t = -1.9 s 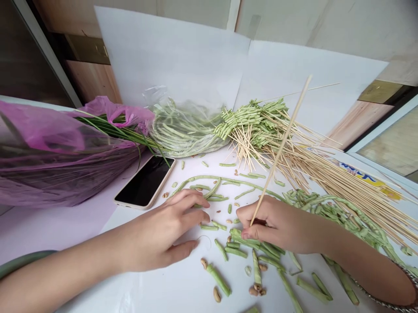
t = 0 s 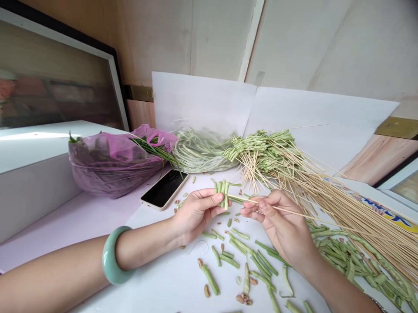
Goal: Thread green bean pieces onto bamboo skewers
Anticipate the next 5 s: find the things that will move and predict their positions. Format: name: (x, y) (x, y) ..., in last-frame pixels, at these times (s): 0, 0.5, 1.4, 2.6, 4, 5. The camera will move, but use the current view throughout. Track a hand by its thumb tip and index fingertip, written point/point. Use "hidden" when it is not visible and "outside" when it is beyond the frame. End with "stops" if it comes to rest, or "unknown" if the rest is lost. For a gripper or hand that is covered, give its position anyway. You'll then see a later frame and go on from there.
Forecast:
bamboo skewer: (265, 205) (283, 222) (272, 249) (272, 247) (273, 241) (284, 180)
row of green bean pieces: (222, 193) (224, 194) (224, 196) (223, 198) (228, 202) (243, 237)
left hand: (230, 194)/(226, 199) (229, 196)/(225, 202) (229, 198)/(228, 207) (231, 202)/(230, 209) (229, 197)/(230, 212) (214, 184)/(220, 194)
right hand: (261, 202)/(266, 211) (259, 212)/(262, 221) (250, 229)/(243, 232) (250, 229)/(243, 233) (251, 227)/(249, 233) (254, 212)/(259, 228)

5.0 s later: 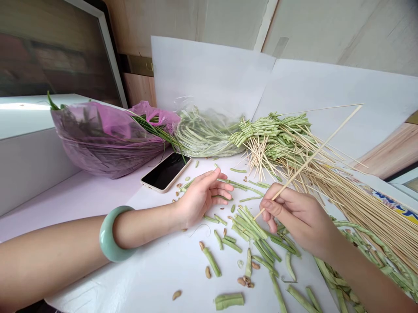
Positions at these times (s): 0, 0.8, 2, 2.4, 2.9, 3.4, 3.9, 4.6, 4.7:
bamboo skewer: (304, 166) (327, 173) (339, 156) (318, 155) (300, 169) (304, 172) (314, 178) (328, 182) (327, 182)
row of green bean pieces: (249, 224) (254, 192) (278, 183) (270, 193) (286, 235) (275, 238) (247, 236) stops
left hand: (219, 168)/(226, 179) (228, 178)/(224, 180) (235, 180)/(232, 184) (232, 184)/(228, 184) (239, 191)/(234, 188) (241, 202)/(238, 196) (229, 206)/(237, 196) stops
right hand: (263, 199)/(267, 216) (287, 178)/(288, 186) (299, 165)/(297, 172) (286, 172)/(285, 183) (282, 198)/(293, 212) (278, 199)/(289, 216) (261, 211)/(266, 228) (264, 213)/(269, 239) (264, 213)/(269, 239)

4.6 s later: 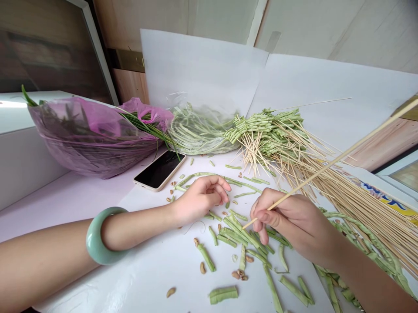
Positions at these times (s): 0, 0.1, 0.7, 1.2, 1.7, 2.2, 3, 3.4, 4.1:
bamboo skewer: (317, 174) (316, 174) (315, 181) (319, 176) (317, 168) (306, 173) (310, 180) (309, 204) (311, 166)
row of green bean pieces: (240, 231) (239, 231) (238, 233) (245, 222) (240, 231) (238, 233) (240, 230) (238, 233) (244, 186)
left hand: (224, 202)/(230, 192) (225, 202)/(230, 192) (225, 203)/(230, 193) (224, 209)/(227, 206) (220, 239)/(225, 231) (219, 240)/(228, 233) (224, 240)/(228, 238) (221, 240)/(224, 237) (236, 195)/(230, 187)
right hand: (256, 208)/(261, 232) (256, 208)/(261, 232) (254, 212)/(262, 239) (265, 201)/(266, 218) (255, 206)/(262, 228) (249, 213)/(256, 232) (256, 209)/(263, 235) (253, 219)/(267, 244) (281, 169)/(279, 179)

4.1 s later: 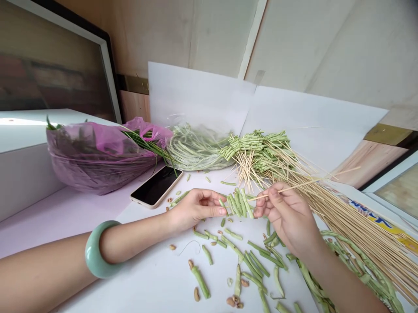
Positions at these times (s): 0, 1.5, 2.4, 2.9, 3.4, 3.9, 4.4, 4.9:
bamboo skewer: (294, 187) (258, 206) (243, 184) (236, 192) (238, 191) (253, 171) (310, 119) hidden
row of green bean pieces: (238, 204) (220, 195) (199, 176) (198, 180) (198, 177) (216, 150) (294, 101) hidden
left hand: (230, 213)/(225, 204) (223, 193)/(221, 204) (193, 171)/(199, 179) (192, 173)/(200, 181) (198, 166)/(202, 181) (197, 165)/(200, 171) (201, 171)/(203, 177) (211, 178)/(205, 181)
right hand: (269, 189)/(269, 197) (244, 202)/(249, 204) (284, 193)/(279, 190) (263, 199)/(268, 217) (264, 199)/(276, 217) (285, 188)/(274, 191) (318, 129)/(318, 132) (415, 149)/(405, 150)

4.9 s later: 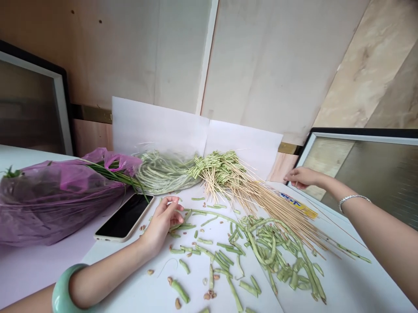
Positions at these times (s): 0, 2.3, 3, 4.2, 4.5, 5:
bamboo skewer: hidden (217, 210) (218, 211) (227, 205) (225, 221) (229, 231)
left hand: (181, 197)/(178, 201) (184, 227)/(187, 228) (187, 230)/(188, 233) (190, 259)/(189, 254) (190, 260)/(186, 258) (187, 262)/(183, 261)
right hand: (290, 159)/(288, 159) (228, 175)/(227, 175) (197, 249)/(197, 262) (204, 233)/(206, 246) (202, 239)/(206, 251) (201, 248)/(206, 257)

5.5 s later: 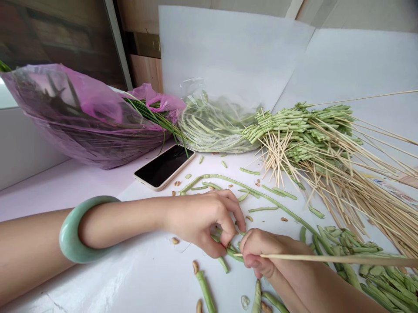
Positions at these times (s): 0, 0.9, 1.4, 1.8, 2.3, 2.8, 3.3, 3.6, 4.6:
bamboo skewer: (320, 258) (330, 221) (355, 156) (316, 156) (322, 151) (337, 148) (354, 140) (345, 140) (326, 143)
few green bean pieces: (233, 253) (234, 258) (256, 247) (259, 255) (259, 256) (256, 256) (262, 234) (259, 235) (253, 236)
left hand: (223, 255)/(216, 253) (218, 254)/(222, 254) (231, 226)/(237, 236) (228, 231)/(234, 240) (228, 231)/(233, 240) (225, 231)/(233, 240) (227, 230)/(236, 239) (226, 231)/(237, 240) (212, 210)/(236, 231)
right hand: (248, 250)/(260, 272) (243, 245)/(256, 273) (268, 214)/(272, 243) (263, 219)/(276, 251) (260, 225)/(275, 254) (255, 236)/(274, 265) (271, 204)/(277, 230) (269, 209)/(276, 233) (261, 220)/(273, 244)

